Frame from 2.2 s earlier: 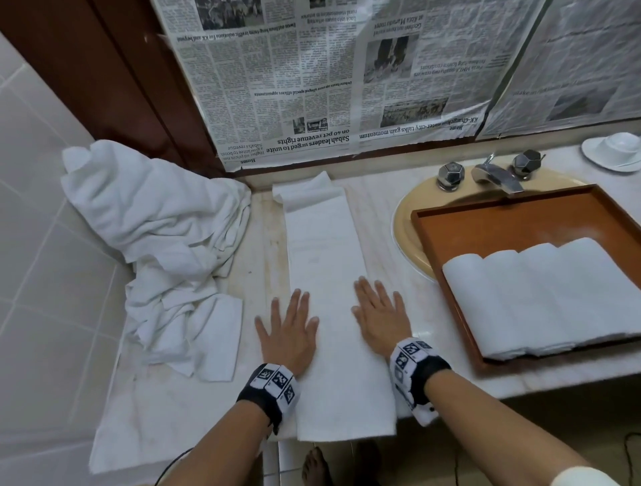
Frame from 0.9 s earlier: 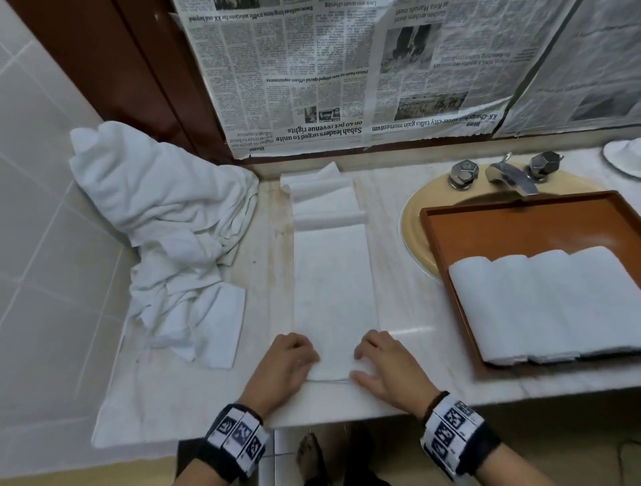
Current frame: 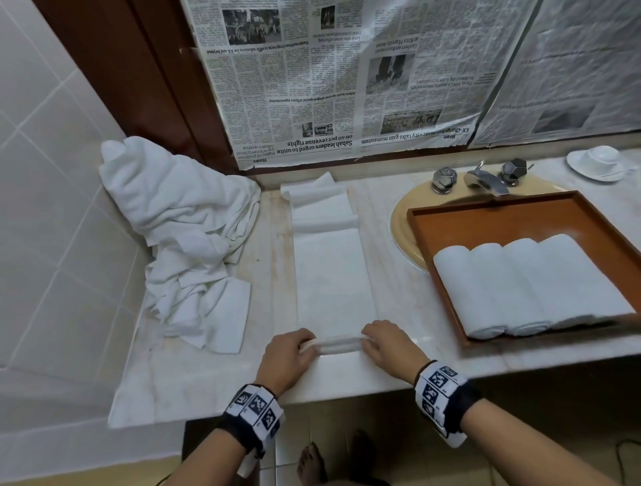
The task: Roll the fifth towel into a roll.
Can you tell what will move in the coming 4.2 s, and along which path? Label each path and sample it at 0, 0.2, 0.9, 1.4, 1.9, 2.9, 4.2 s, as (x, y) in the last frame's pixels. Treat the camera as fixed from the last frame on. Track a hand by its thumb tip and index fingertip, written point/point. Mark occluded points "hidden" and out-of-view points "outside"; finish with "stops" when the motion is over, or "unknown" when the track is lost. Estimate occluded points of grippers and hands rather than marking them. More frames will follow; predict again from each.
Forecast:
left hand: (317, 345)/(316, 343) (313, 339)/(311, 340) (326, 345)/(322, 338) (315, 333)/(310, 331) (327, 348)/(324, 336) (327, 343)/(321, 327) (319, 324)/(314, 318)
right hand: (363, 342)/(364, 338) (368, 328)/(365, 329) (375, 334)/(370, 339) (373, 325)/(369, 323) (369, 340)/(366, 335) (368, 331)/(365, 322) (362, 318)/(362, 316)

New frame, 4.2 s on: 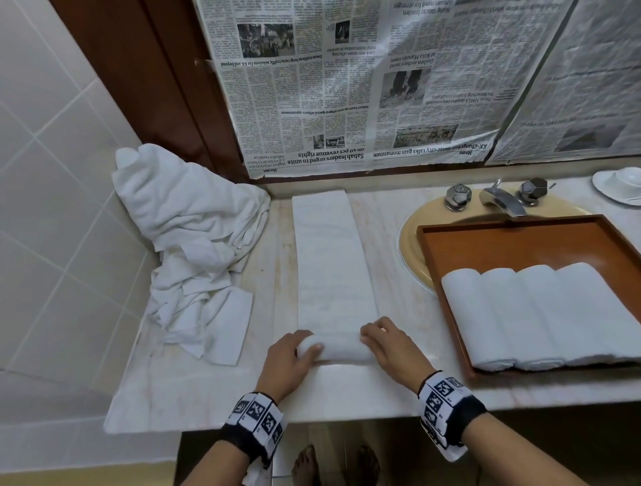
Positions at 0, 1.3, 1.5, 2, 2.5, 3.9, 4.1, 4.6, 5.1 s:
white hand towel: (334, 289) (338, 297) (341, 298) (338, 298) (341, 304) (343, 313) (345, 319) stops
left hand: (318, 342)/(314, 334) (327, 343)/(316, 318) (329, 352)/(319, 322) (339, 350)/(316, 323) (340, 346)/(326, 334) (344, 352)/(327, 323) (342, 352)/(329, 330) (344, 342)/(333, 324) (336, 330)/(327, 316)
right hand: (362, 339)/(363, 337) (358, 338)/(358, 332) (360, 331)/(361, 334) (354, 341)/(354, 326) (356, 335)/(356, 321) (353, 350)/(355, 326) (356, 351)/(358, 335) (353, 345)/(359, 332) (354, 350)/(358, 326)

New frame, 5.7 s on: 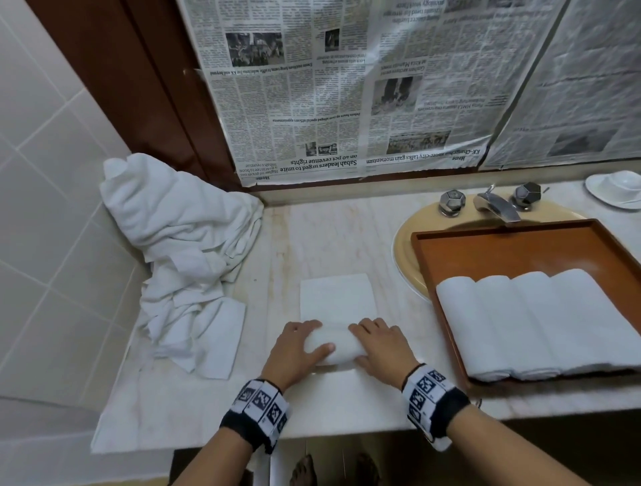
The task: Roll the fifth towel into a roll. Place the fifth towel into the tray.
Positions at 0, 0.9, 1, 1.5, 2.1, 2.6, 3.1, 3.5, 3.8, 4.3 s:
white hand towel: (337, 333) (340, 342) (339, 340) (341, 344) (342, 345) (353, 355) (432, 335) (609, 339) outside outside
left hand: (333, 347)/(320, 324) (338, 346)/(326, 331) (337, 336)/(324, 328) (343, 360)/(332, 333) (349, 350)/(327, 336) (350, 364)/(339, 343) (419, 332)/(421, 308) (607, 330)/(589, 303) outside outside/(623, 280)
right hand: (355, 360)/(352, 328) (341, 354)/(356, 338) (344, 359)/(359, 331) (351, 359)/(358, 330) (356, 364)/(359, 323) (363, 381)/(374, 341) (444, 357)/(450, 325) (634, 371)/(627, 336) outside outside

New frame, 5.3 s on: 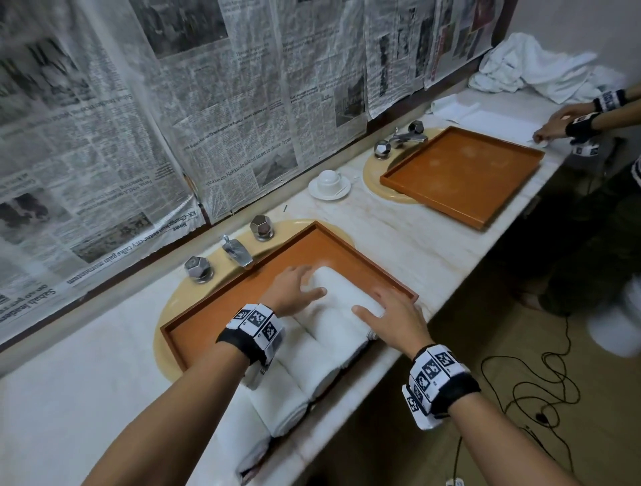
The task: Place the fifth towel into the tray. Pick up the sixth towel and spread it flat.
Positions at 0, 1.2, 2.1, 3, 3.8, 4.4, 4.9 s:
left hand: (325, 289)/(311, 265) outside outside outside outside outside outside
right hand: (354, 306)/(373, 288) outside outside outside outside outside outside

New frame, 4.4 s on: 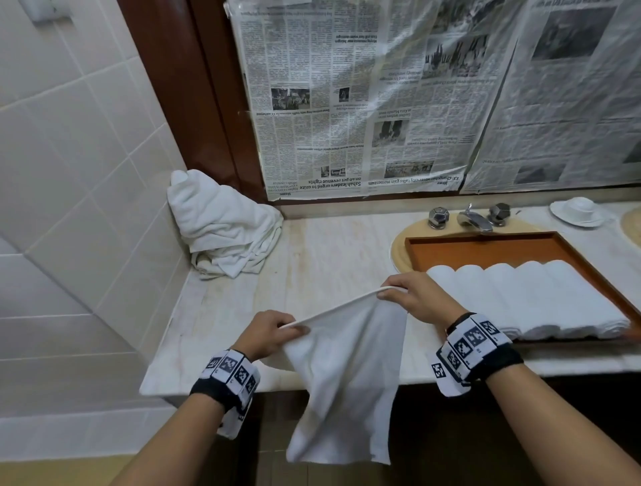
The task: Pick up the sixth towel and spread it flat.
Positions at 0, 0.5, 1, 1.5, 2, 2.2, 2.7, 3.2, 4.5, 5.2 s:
white hand towel: (349, 376) (342, 354) (325, 346) (323, 326) (335, 307) (333, 298) (329, 278) (329, 277) (326, 283) (340, 293)
left hand: (309, 329)/(294, 341) (272, 290)/(267, 296) (256, 271)/(253, 276) (262, 258)/(262, 261) (275, 249)/(276, 251) (277, 245)/(279, 248) (296, 243)/(287, 237) (312, 246)/(307, 236) (295, 279)/(287, 267) (365, 252)/(371, 245)
right hand: (379, 293)/(385, 301) (409, 269)/(413, 276) (404, 263)/(404, 269) (393, 249)/(393, 254) (381, 244)/(382, 245) (377, 242)/(377, 242) (354, 242)/(363, 229) (344, 247)/(346, 236) (360, 267)/(370, 260) (388, 281)/(389, 284)

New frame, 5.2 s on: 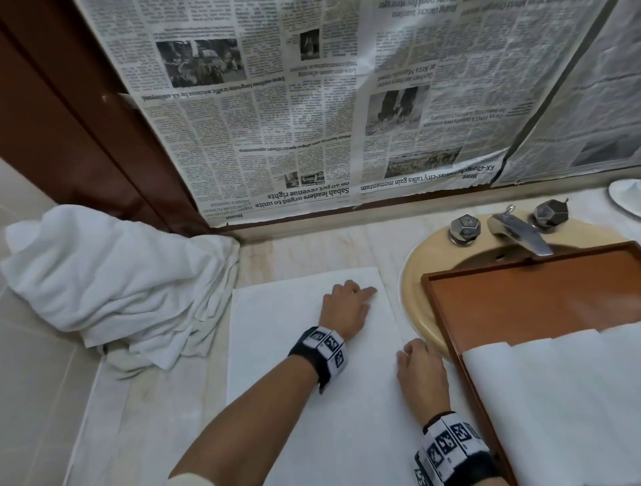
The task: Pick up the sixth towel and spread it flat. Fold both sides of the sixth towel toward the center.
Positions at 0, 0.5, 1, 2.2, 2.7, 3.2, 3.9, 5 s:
white hand towel: (335, 406) (341, 396) (348, 399) (286, 410) (292, 406) (302, 397) (299, 411) (316, 368)
left hand: (365, 302)/(371, 286) (378, 284)/(381, 284) (371, 285)/(377, 285) (251, 309)/(245, 301) (248, 317)/(249, 299) (260, 305)/(262, 288) (284, 356)/(284, 326) (290, 278)/(283, 261)
right hand: (403, 352)/(406, 354) (405, 348)/(406, 356) (402, 358)/(406, 367) (255, 386)/(260, 388) (282, 328)/(291, 311) (305, 302)/(309, 278) (303, 360)/(307, 329) (316, 285)/(321, 262)

